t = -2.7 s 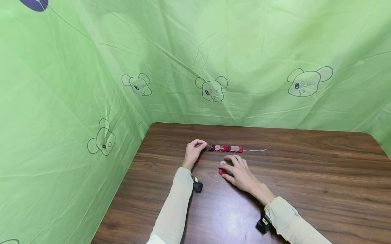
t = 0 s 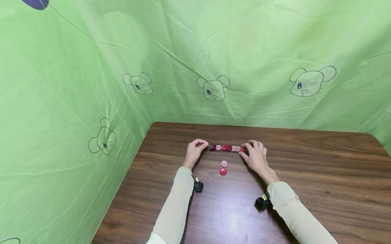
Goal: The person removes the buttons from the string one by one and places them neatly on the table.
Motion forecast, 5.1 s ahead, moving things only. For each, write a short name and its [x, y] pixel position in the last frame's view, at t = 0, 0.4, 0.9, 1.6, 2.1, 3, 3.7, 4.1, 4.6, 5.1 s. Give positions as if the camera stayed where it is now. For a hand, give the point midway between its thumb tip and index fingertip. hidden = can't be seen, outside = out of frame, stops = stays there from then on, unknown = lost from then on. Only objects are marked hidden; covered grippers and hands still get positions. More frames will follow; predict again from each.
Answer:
red button: [242, 149] [244, 150] [246, 149] [249, 150] [251, 150] [256, 150] [259, 150] [259, 150] [260, 150] [265, 150]
right hand: [241, 150] [242, 151] [245, 151] [248, 151] [250, 151] [255, 151] [258, 151] [258, 151] [260, 152] [264, 151]

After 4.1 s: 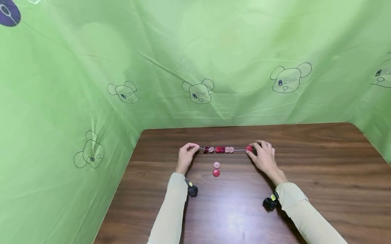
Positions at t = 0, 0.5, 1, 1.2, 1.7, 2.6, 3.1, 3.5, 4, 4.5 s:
red button: [249, 148] [250, 148] [255, 148] [257, 147] [261, 147] [254, 145] [243, 149] [234, 154] [228, 159] [225, 163]
right hand: [248, 150] [250, 150] [254, 149] [256, 149] [261, 148] [254, 147] [242, 150] [233, 156] [227, 161] [223, 164]

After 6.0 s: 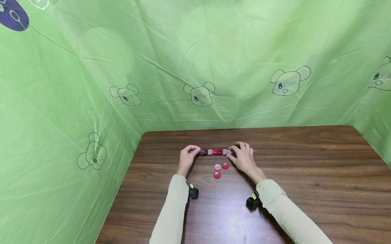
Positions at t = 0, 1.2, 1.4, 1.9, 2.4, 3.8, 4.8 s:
pink button: [229, 152] [232, 153] [234, 153] [236, 152] [239, 151] [248, 149] [254, 148]
right hand: [228, 153] [232, 154] [233, 153] [236, 152] [239, 151] [248, 150] [255, 149]

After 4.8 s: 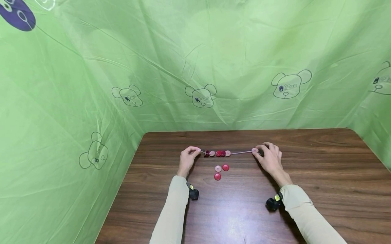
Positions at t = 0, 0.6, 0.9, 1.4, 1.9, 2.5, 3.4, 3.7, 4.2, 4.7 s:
pink button: [255, 150] [259, 151] [261, 150] [264, 150] [255, 149] [243, 155] [231, 164] [229, 168] [226, 173] [225, 174]
right hand: [256, 151] [260, 150] [262, 150] [264, 150] [256, 150] [243, 156] [231, 166] [228, 169] [225, 174] [224, 175]

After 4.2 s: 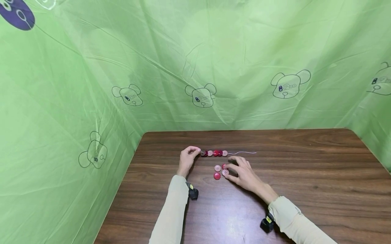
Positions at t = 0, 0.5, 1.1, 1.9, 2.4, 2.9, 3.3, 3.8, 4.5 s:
right hand: [224, 174] [223, 175] [224, 172] [226, 157] [225, 154] [225, 155] [227, 155] [230, 155] [233, 155]

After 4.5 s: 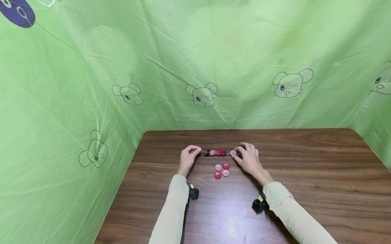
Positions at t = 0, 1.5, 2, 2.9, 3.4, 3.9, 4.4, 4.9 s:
pink button: [233, 153] [242, 152] [244, 152] [250, 151] [253, 151] [256, 151] [259, 151] [261, 151]
right hand: [234, 154] [242, 153] [245, 152] [251, 152] [254, 152] [257, 152] [260, 151] [262, 152]

